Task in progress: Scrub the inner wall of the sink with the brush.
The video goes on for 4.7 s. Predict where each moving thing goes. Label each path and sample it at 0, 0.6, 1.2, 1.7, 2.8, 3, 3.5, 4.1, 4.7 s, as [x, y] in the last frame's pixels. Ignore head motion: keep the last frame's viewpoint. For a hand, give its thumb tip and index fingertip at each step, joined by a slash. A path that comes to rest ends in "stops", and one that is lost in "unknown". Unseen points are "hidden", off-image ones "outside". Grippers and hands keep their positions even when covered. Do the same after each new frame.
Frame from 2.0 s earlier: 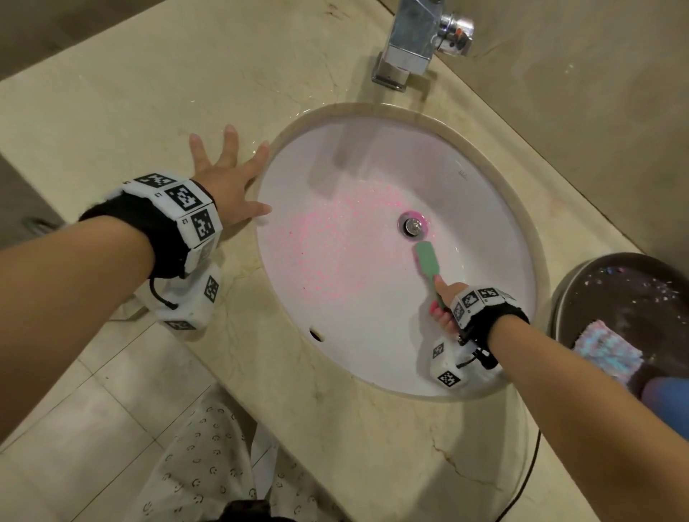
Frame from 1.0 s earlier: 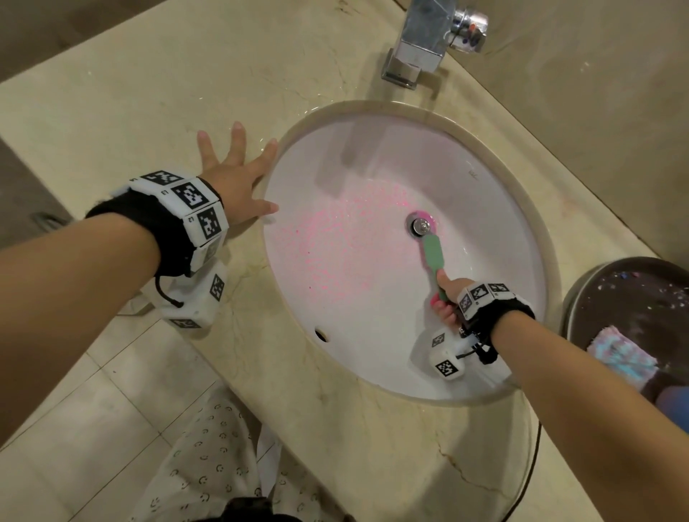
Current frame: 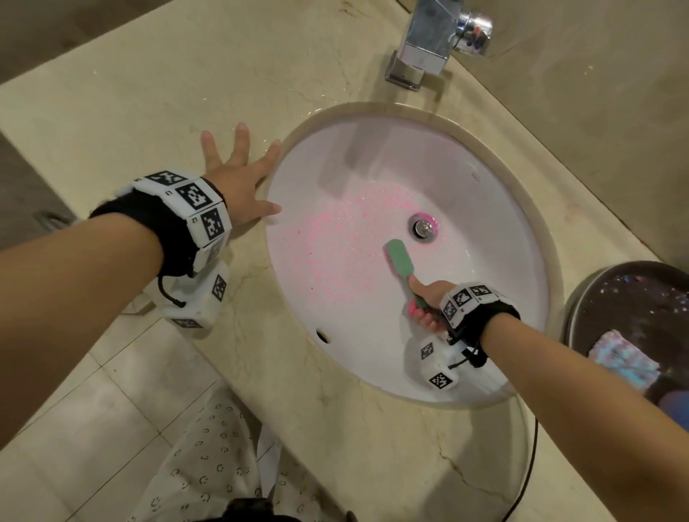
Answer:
green scrub brush: [404, 268] [423, 193] [460, 189] [427, 229] [417, 238] [401, 232] [400, 233] [410, 243] [416, 254]
left hand: [282, 206]/[277, 143] [337, 176]/[324, 161] [457, 189]/[457, 206] [424, 228]/[416, 235] [415, 232]/[397, 234] [397, 228]/[378, 231] [396, 229]/[379, 235] [410, 242]/[385, 246] [414, 249]/[389, 256]
right hand: [407, 274]/[410, 309] [416, 219]/[405, 228] [460, 250]/[446, 269] [466, 369]/[534, 398] [460, 384]/[535, 394] stops

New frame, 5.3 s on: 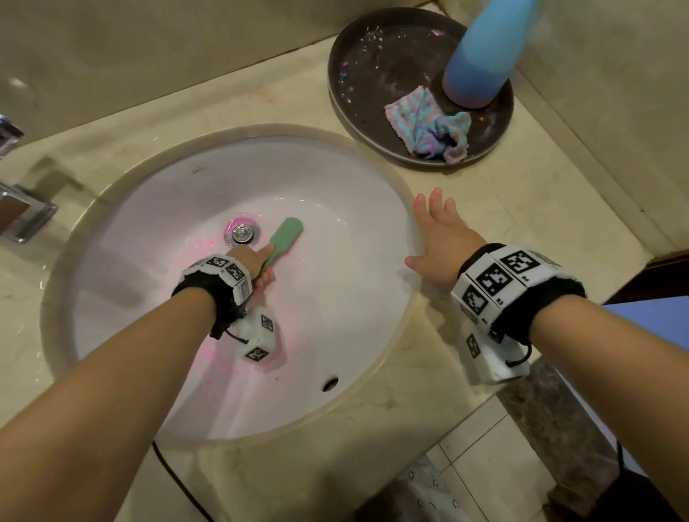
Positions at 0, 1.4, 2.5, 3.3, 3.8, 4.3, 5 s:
green scrub brush: [279, 244] [271, 235] [288, 290] [287, 291] [260, 298] [262, 316] [278, 317]
left hand: [273, 244]/[273, 272] [267, 238]/[268, 262] [283, 286]/[267, 318] [283, 289]/[269, 322] [255, 295]/[238, 329] [254, 310]/[227, 338] [271, 310]/[242, 334]

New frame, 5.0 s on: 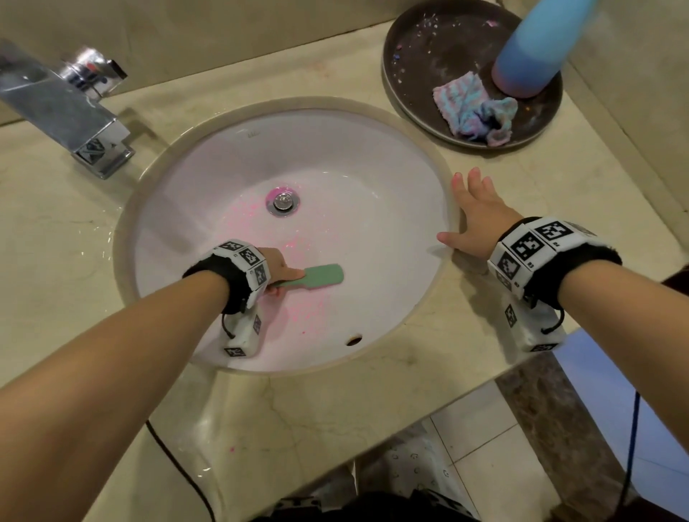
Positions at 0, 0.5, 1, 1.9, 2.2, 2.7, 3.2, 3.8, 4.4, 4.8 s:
green scrub brush: [310, 279] [290, 268] [312, 233] [296, 224] [312, 243] [299, 214] [350, 214] [340, 217] [305, 198] [337, 242]
left hand: [303, 272]/[276, 289] [282, 267]/[254, 284] [304, 235]/[288, 257] [292, 223]/[278, 244] [306, 243]/[294, 270] [294, 216]/[289, 243] [345, 211]/[332, 234] [332, 217]/[320, 238] [301, 196]/[293, 220] [330, 238]/[315, 264]

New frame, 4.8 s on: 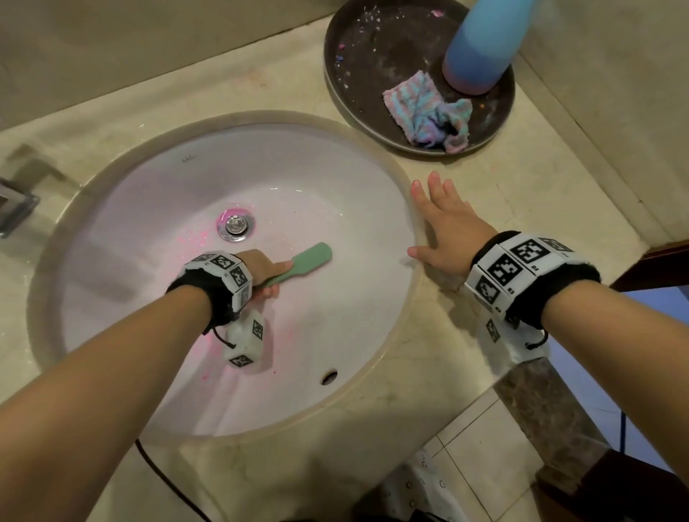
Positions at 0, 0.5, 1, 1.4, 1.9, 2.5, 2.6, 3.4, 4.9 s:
green scrub brush: [300, 265] [312, 274] [256, 264] [278, 281] [290, 309] [299, 315] [298, 290] [312, 271] [264, 261]
left hand: [292, 261]/[279, 293] [306, 273]/[291, 308] [252, 264]/[238, 297] [273, 278]/[256, 317] [283, 307]/[253, 338] [294, 311]/[265, 343] [293, 290]/[272, 325] [307, 266]/[284, 299] [258, 260]/[240, 295]

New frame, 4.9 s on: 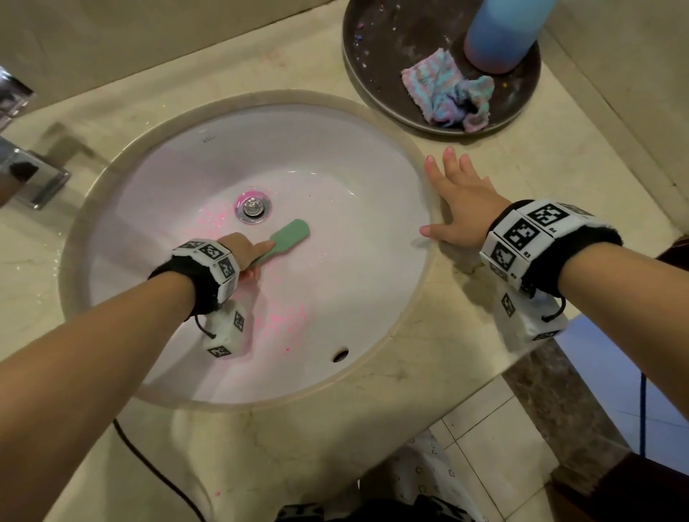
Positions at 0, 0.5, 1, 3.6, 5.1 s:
green scrub brush: [280, 242] [280, 217] [280, 195] [308, 200] [316, 237]

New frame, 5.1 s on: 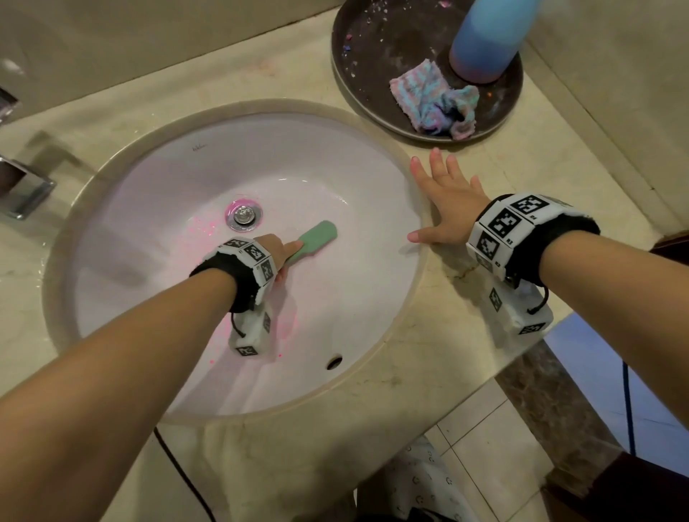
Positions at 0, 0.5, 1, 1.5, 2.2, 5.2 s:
green scrub brush: [308, 244] [322, 274] [340, 263] [303, 272] [285, 276] [256, 209]
left hand: [302, 243]/[282, 275] [316, 266]/[285, 291] [335, 263]/[308, 297] [299, 269]/[266, 288] [280, 273]/[247, 291] [266, 227]/[275, 233]

